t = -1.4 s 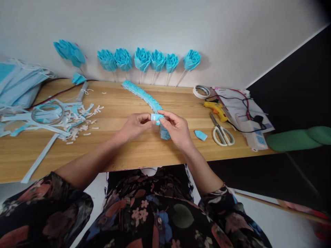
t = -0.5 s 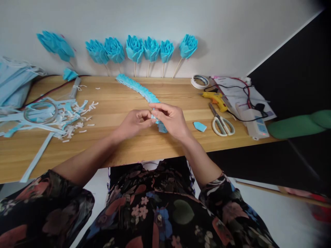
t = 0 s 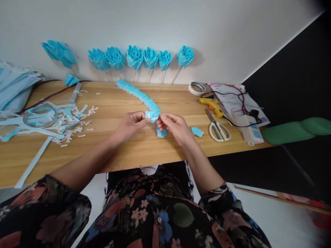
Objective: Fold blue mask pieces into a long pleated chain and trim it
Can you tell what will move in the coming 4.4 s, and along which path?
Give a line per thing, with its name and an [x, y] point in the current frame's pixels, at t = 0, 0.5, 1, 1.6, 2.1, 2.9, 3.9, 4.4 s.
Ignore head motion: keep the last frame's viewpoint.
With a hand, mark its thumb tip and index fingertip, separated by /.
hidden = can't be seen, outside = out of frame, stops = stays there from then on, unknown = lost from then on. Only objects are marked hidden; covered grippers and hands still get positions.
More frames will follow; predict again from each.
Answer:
folded blue mask petal: [152, 116] [152, 115] [152, 111] [154, 113] [154, 114] [153, 111] [149, 116] [147, 111]
left hand: [152, 121]/[144, 125] [147, 114]/[144, 116] [150, 118]/[150, 117] [149, 118]/[150, 120] [148, 119]/[150, 122] [142, 109]/[144, 114] [150, 121]/[145, 121] [147, 117]/[142, 119]
right hand: [160, 116]/[157, 120] [155, 120]/[157, 124] [154, 117]/[153, 120] [154, 119]/[152, 123] [154, 120]/[153, 123] [157, 116]/[157, 117] [150, 121]/[155, 125] [154, 118]/[152, 122]

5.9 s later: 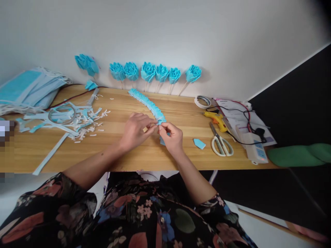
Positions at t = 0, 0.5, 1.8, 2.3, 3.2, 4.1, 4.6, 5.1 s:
folded blue mask petal: [161, 122] [161, 123] [152, 116] [150, 115] [153, 114] [157, 116] [154, 115] [159, 108]
small white tape backing strip: hidden hidden hidden hidden hidden hidden [151, 117] [126, 98]
left hand: [157, 125]/[157, 125] [155, 126]/[157, 127] [153, 119]/[148, 123] [150, 118]/[146, 122] [151, 118]/[149, 121] [150, 121]/[151, 124] [149, 118]/[149, 121] [123, 100]/[123, 104]
right hand: [160, 127]/[159, 131] [160, 128]/[158, 132] [154, 122]/[160, 125] [156, 120]/[154, 122] [156, 119]/[157, 123] [156, 122]/[156, 125] [157, 120]/[158, 123] [164, 112]/[164, 116]

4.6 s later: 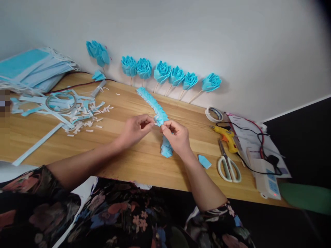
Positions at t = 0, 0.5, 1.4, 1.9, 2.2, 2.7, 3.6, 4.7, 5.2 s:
folded blue mask petal: [160, 121] [167, 114] [163, 116] [161, 126] [160, 127] [163, 125] [163, 124] [169, 116] [165, 124]
small white tape backing strip: [156, 123] [132, 96] hidden hidden hidden hidden hidden hidden hidden
left hand: [153, 124]/[153, 127] [128, 99]/[127, 103] [161, 112]/[159, 116] [162, 122]/[158, 124] [162, 121]/[157, 124] [162, 121]/[157, 125] [158, 123]/[160, 124] [124, 102]/[120, 104] [109, 112]/[114, 98]
right hand: [162, 127]/[163, 131] [172, 119]/[171, 124] [166, 122]/[167, 127] [165, 123]/[163, 127] [164, 124]/[164, 127] [165, 123]/[165, 126] [164, 124]/[163, 127] [175, 117]/[173, 119] [170, 122]/[166, 120]

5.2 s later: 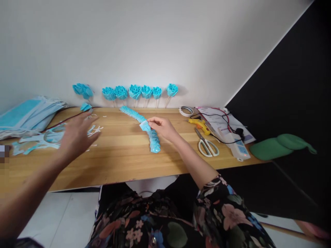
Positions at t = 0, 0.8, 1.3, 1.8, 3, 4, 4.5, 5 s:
folded blue mask petal: [145, 126] [151, 133] [170, 144] [163, 156] [154, 152] stops
left hand: [100, 129]/[102, 118] [150, 130]/[147, 133] [144, 146]/[150, 145] [145, 149]/[151, 148] [145, 147]/[149, 149] [147, 150]/[151, 153] [146, 150]/[151, 152] [145, 149]/[152, 150]
right hand: [148, 124]/[146, 123] [154, 131]/[153, 129] [173, 145]/[174, 143] [167, 152]/[167, 153] [159, 151]/[157, 148] [165, 154]/[156, 152] [170, 154]/[160, 148] [165, 153]/[156, 152]

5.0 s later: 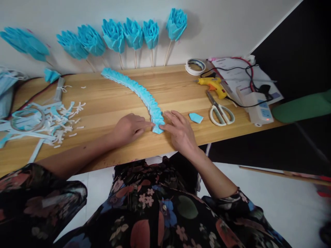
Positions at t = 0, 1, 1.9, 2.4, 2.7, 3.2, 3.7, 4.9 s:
folded blue mask petal: [196, 118] [196, 118] [151, 99] [143, 108] [142, 109] [141, 111] [145, 107] [146, 110]
left hand: [144, 126]/[153, 126] [142, 126]/[151, 127] [154, 107]/[152, 110] [143, 110]/[138, 114] [138, 107]/[136, 112] [140, 108]/[137, 112] [144, 112]/[141, 115] [143, 114]/[144, 117]
right hand: [169, 127]/[159, 128] [193, 125]/[187, 118] [157, 103]/[153, 89] [148, 111]/[142, 100] [148, 112]/[142, 102] [150, 112]/[144, 104] [152, 111]/[148, 101] [151, 114]/[143, 104]

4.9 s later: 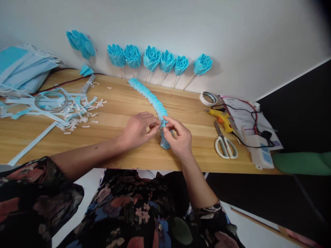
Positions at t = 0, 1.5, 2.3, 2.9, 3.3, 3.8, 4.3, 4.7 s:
left hand: [159, 126]/[158, 129] [155, 119]/[156, 123] [160, 123]/[153, 129] [162, 122]/[164, 119] [160, 122]/[156, 125] [158, 119]/[155, 123] [159, 123]/[154, 126] [157, 120]/[152, 124]
right hand: [165, 128]/[161, 117] [167, 124]/[164, 117] [164, 126]/[163, 123] [167, 122]/[165, 122] [161, 125]/[161, 119] [158, 126]/[158, 115] [158, 127]/[156, 111] [157, 126]/[154, 113]

